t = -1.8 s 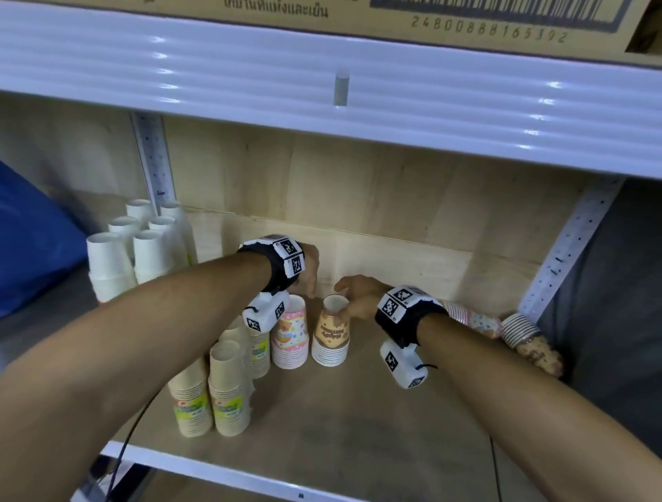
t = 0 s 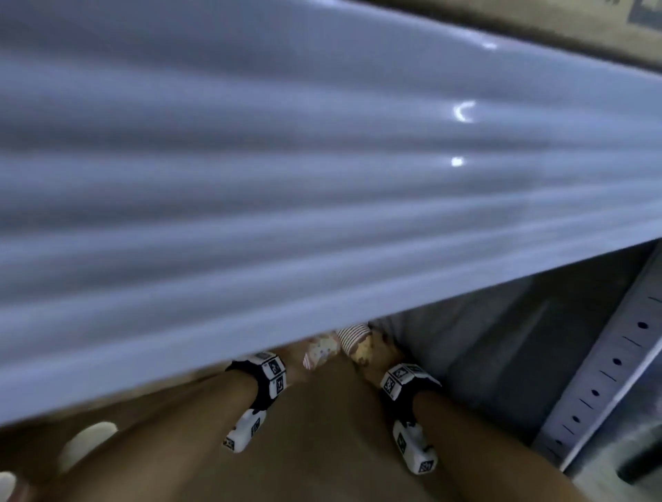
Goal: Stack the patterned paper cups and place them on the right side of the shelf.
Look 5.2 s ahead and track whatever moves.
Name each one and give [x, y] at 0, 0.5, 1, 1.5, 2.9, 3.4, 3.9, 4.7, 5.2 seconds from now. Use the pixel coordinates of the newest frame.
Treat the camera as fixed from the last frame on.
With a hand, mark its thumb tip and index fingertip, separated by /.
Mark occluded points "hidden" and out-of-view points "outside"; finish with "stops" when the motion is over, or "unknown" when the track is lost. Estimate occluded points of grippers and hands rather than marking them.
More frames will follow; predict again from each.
pink patterned cup stack: [322, 351] [313, 349] [268, 370] [249, 418] [249, 413] [258, 367] stops
brown patterned cup stack: [357, 344] [352, 349] [319, 404] [285, 464] [289, 438] [292, 362] [294, 361] [301, 367] [301, 367]
left hand: [313, 367]/[314, 332] [309, 378]/[303, 334] [276, 389]/[260, 346] [272, 436]/[243, 382] [265, 373]/[264, 344] [271, 340]/[268, 312] [271, 340]/[267, 334] [251, 332]/[254, 299] [86, 395]/[89, 357]
right hand: [360, 356]/[375, 326] [351, 372]/[370, 333] [326, 358]/[336, 335] [283, 393]/[296, 372] [294, 374]/[289, 351] [296, 327]/[293, 308] [289, 332]/[288, 324] [279, 311]/[285, 288] [139, 381]/[147, 342]

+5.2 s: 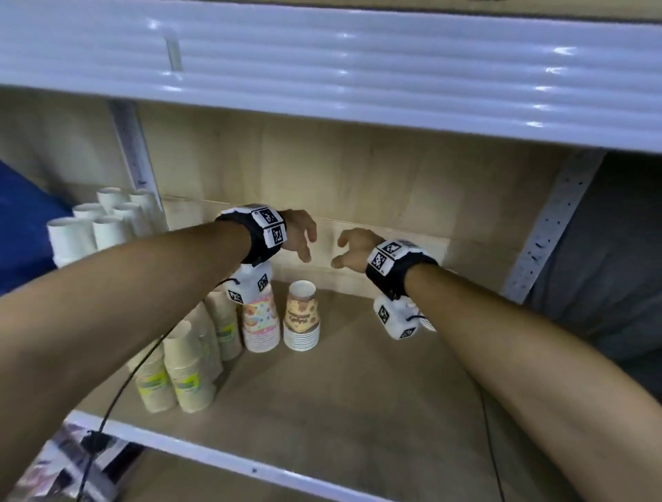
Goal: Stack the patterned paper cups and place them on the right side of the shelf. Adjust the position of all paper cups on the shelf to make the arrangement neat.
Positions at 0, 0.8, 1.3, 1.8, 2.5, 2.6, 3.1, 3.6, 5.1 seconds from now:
pink patterned cup stack: [260, 321] [255, 328] [277, 324] [357, 317] [408, 320] [409, 322] [413, 326] [414, 322] [391, 353]
brown patterned cup stack: [301, 316] [297, 325] [317, 324] [400, 324] [446, 327] [445, 327] [450, 331] [454, 330] [431, 375]
left hand: [309, 258]/[313, 239] [268, 308]/[274, 282] [290, 303]/[296, 282] [369, 295]/[373, 272] [419, 305]/[426, 294] [419, 305]/[423, 292] [425, 311]/[423, 293] [419, 306]/[421, 283] [333, 261]/[329, 240]
right hand: [335, 263]/[342, 244] [289, 302]/[292, 295] [313, 296]/[313, 280] [392, 279]/[389, 281] [429, 296]/[430, 298] [429, 283]/[435, 297] [440, 307]/[431, 291] [441, 305]/[435, 289] [360, 272]/[364, 247]

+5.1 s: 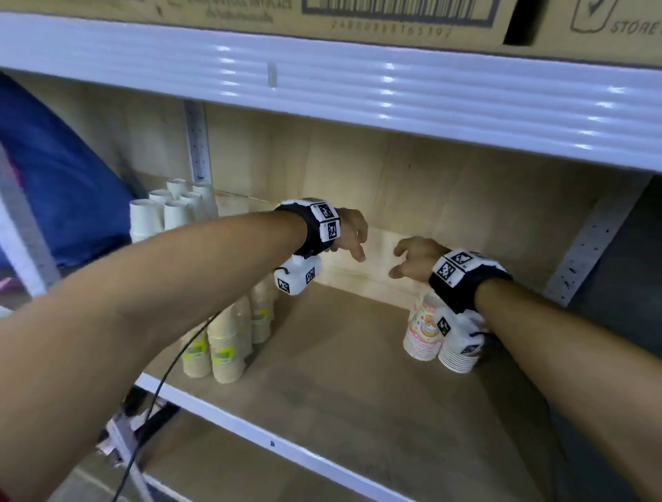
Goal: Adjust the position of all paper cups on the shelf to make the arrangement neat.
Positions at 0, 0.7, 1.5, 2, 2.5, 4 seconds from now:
tan paper cup stack: [195, 350] [195, 350] [176, 352] [219, 341] [302, 287] [338, 265]
tan paper cup stack: [227, 347] [227, 347] [217, 353] [263, 342] [341, 298] [357, 274]
left hand: [364, 260]/[362, 241] [186, 290]/[192, 280] [201, 311]/[210, 300] [235, 294]/[244, 288] [310, 256]/[318, 252] [346, 240]/[351, 235]
right hand: [388, 274]/[394, 252] [201, 299]/[214, 287] [217, 320]/[219, 306] [262, 307]/[264, 293] [343, 272]/[346, 258] [357, 243]/[358, 233]

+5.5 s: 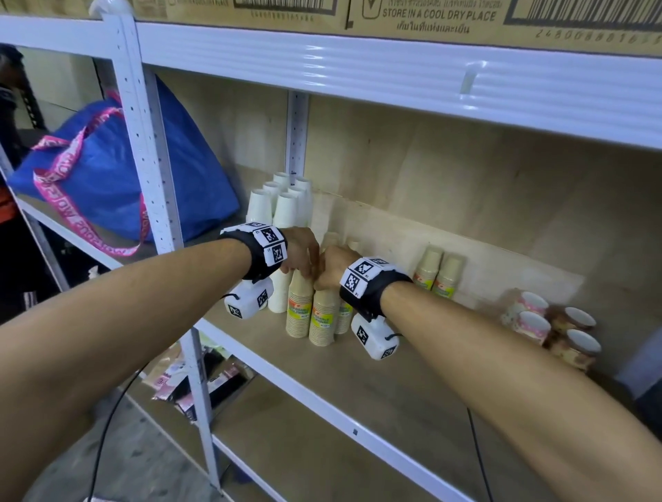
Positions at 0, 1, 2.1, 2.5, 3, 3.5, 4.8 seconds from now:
tan paper cup stack: [299, 305] [325, 313] [420, 280] [423, 281] [423, 279] [424, 275] [426, 267]
tan paper cup stack: [324, 314] [359, 327] [464, 300] [468, 293] [466, 291] [466, 289] [466, 277]
left hand: [309, 278]/[314, 266] [339, 283]/[350, 275] [428, 268]/[435, 261] [433, 267]/[441, 262] [432, 268]/[442, 263] [430, 260]/[441, 246] [325, 266]/[329, 261]
right hand: [317, 285]/[321, 273] [359, 296]/[361, 282] [470, 285]/[473, 272] [475, 276]/[480, 267] [474, 266]/[474, 262] [467, 256]/[477, 247] [335, 279]/[343, 270]

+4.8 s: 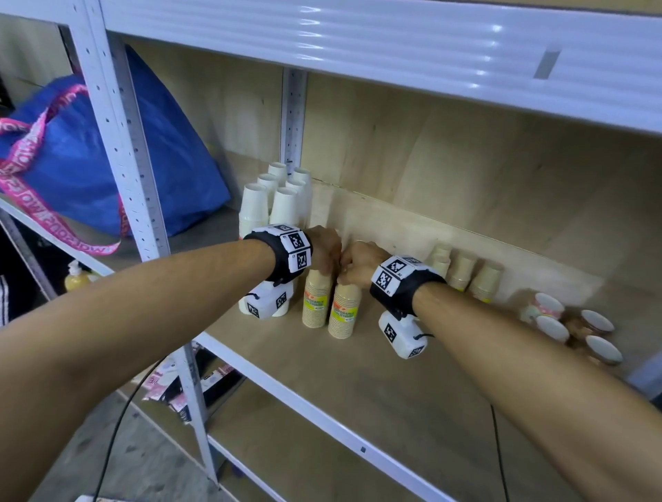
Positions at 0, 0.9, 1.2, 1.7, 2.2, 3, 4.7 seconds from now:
tan paper cup stack: [317, 297] [355, 303] [401, 304] [453, 300] [453, 300] [457, 295] [459, 277]
tan paper cup stack: [344, 307] [390, 313] [440, 317] [487, 316] [485, 306] [492, 299] [487, 287]
tan paper cup stack: hidden [326, 298] [326, 298] [326, 298] [326, 298] [326, 298] [324, 282]
left hand: [328, 269]/[332, 262] [368, 276]/[373, 268] [415, 275]/[423, 267] [470, 276]/[472, 271] [474, 278]/[475, 274] [478, 266]/[470, 262] [340, 251]/[339, 243]
right hand: [339, 283]/[347, 273] [387, 286]/[393, 272] [434, 290]/[443, 280] [482, 296]/[484, 286] [483, 285]/[484, 281] [469, 261]/[484, 268] [342, 260]/[348, 256]

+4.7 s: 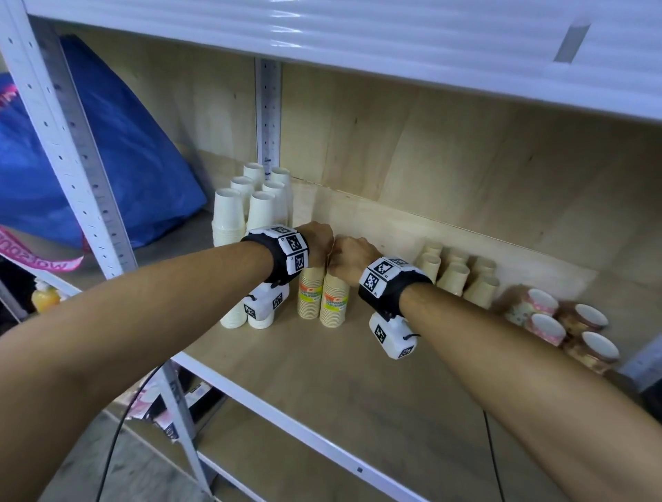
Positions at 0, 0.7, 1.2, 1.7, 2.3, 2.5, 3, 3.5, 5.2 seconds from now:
tan paper cup stack: [309, 292] [341, 289] [403, 306] [422, 307] [423, 305] [424, 304] [416, 311] [416, 311] hidden
tan paper cup stack: [334, 299] [367, 302] [425, 319] [440, 322] [439, 322] [442, 318] [433, 331] stops
tan paper cup stack: hidden hidden [320, 239] [320, 239] [320, 239] [320, 239] [320, 239] [316, 273] hidden
tan paper cup stack: hidden hidden hidden [345, 240] [345, 240] [345, 240] [345, 240] [339, 272] [397, 327]
left hand: [326, 256]/[325, 248] [353, 255]/[361, 243] [416, 276]/[423, 268] [428, 283]/[430, 277] [432, 286]/[436, 279] [438, 276]/[439, 263] [367, 230]/[367, 217] [330, 235]/[331, 219] unknown
right hand: [329, 266]/[334, 261] [363, 269]/[374, 263] [425, 280]/[434, 276] [441, 288]/[443, 277] [440, 286]/[446, 282] [438, 270]/[453, 265] [392, 240]/[407, 225] [341, 237]/[349, 225] [401, 294]/[402, 279]

